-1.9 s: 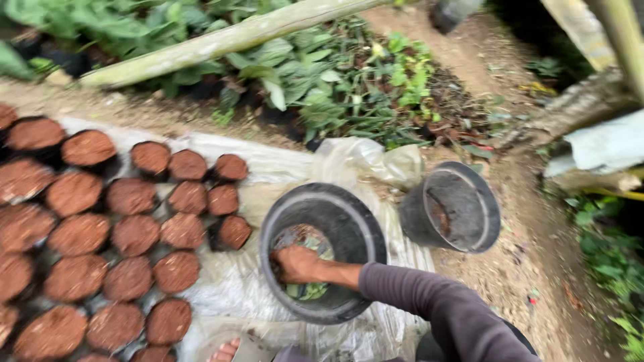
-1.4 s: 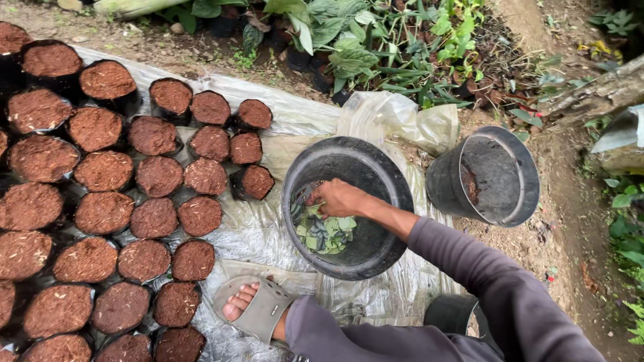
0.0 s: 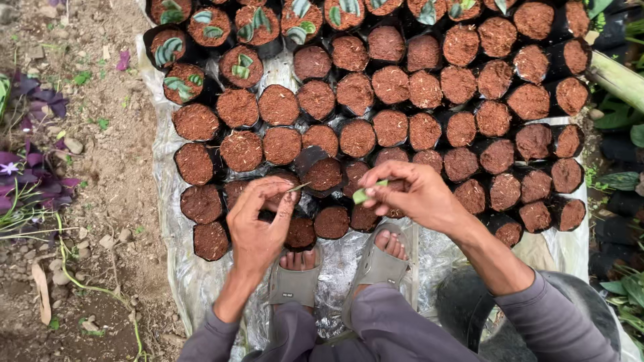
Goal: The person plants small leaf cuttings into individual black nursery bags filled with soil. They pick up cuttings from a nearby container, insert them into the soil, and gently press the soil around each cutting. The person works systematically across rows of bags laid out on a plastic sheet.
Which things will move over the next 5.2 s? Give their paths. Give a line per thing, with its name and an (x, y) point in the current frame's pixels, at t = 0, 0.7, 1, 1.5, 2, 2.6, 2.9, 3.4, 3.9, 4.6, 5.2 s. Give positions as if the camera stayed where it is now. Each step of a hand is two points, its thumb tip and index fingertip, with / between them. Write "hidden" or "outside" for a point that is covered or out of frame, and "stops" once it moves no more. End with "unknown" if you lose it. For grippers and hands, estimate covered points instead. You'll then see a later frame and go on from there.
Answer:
black nursery bag of soil: (321, 172) (321, 172) (318, 181) (329, 187) (325, 186) (324, 183) (323, 183) (320, 184) (332, 186) (332, 186) (338, 186)
striped green leaf cutting: (367, 192) (344, 189) (345, 182) (339, 192) (324, 193) (321, 192) (324, 192) (328, 193) stops
small green leaf cutting: (298, 187) hidden hidden hidden hidden (280, 199) (280, 198) (279, 200) (279, 204) (303, 195) (364, 168)
left hand: (287, 198)/(286, 187) (302, 199)/(280, 162) (301, 195)/(292, 166) (322, 199)/(304, 202) (320, 203)/(309, 210) (318, 204)/(307, 213) (317, 206)/(308, 214) (309, 203)/(303, 212) (283, 218)/(268, 197) (297, 213)/(288, 189) (332, 180)/(324, 159)
right hand: (372, 193)/(363, 189) (359, 192)/(355, 166) (357, 187)/(350, 168) (351, 192)/(347, 184) (333, 198)/(333, 187) (326, 199)/(331, 181) (325, 193)/(328, 152) (325, 192)/(325, 160) (351, 167)/(351, 166) (338, 202)/(336, 182) (366, 179)/(361, 172)

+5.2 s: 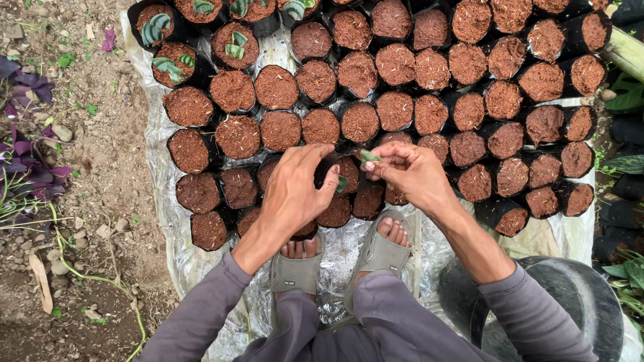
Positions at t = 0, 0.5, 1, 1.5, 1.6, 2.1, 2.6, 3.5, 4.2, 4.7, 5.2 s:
black nursery bag of soil: (341, 175) (339, 176) (341, 176) (341, 178) (341, 178) (337, 170) (341, 151) (273, 16) (265, 27) (259, 34) (246, 29)
striped green leaf cutting: (341, 185) (341, 185) (341, 185) (341, 185) (341, 185) (337, 176) (332, 155) (265, 12) (257, 30) (252, 38) (239, 35)
small green leaf cutting: (369, 156) (348, 164) (346, 165) (346, 168) (346, 168) (341, 164) (345, 139) (280, 3) (270, 18) (261, 26) (248, 22)
left hand: (335, 169)/(328, 146) (335, 162)/(333, 150) (332, 165)/(332, 151) (330, 173)/(333, 158) (330, 174)/(333, 159) (325, 173)/(317, 154) (278, 84)/(280, 67) (242, 51)/(235, 51) (197, 15)/(219, 4) (34, 70)/(37, 51) (151, 107)/(156, 97)
right hand: (371, 168)/(366, 160) (348, 170)/(351, 161) (345, 171)/(356, 153) (342, 173)/(345, 153) (341, 174)/(346, 155) (349, 170)/(342, 148) (372, 137)/(352, 124) (298, 12)/(290, 3) (294, 14)/(280, 3) (278, 15)/(289, 12) (269, 30)/(252, 4)

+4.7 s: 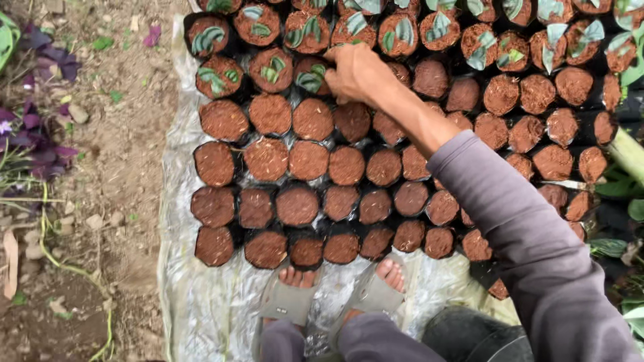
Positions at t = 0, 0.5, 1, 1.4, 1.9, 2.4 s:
black nursery bag of soil: (313, 76) (308, 75) (319, 78) (312, 74) (327, 77) (327, 77)
striped green leaf cutting: (308, 81) (304, 81) (313, 82) (308, 78) (322, 80) (322, 80)
small green leaf cutting: (318, 70) (313, 70) (324, 72) (317, 68) (334, 70) (334, 70)
left hand: (136, 115)/(150, 102) (197, 132)/(204, 122) (206, 137)/(215, 129) (214, 142)/(224, 133) (295, 209)/(305, 196) (326, 148)/(339, 121)
right hand: (333, 62)/(342, 60) (326, 76)/(316, 50) (343, 68)/(329, 53) (333, 54)/(321, 50) (395, 88)/(397, 85) (404, 82)/(390, 79)

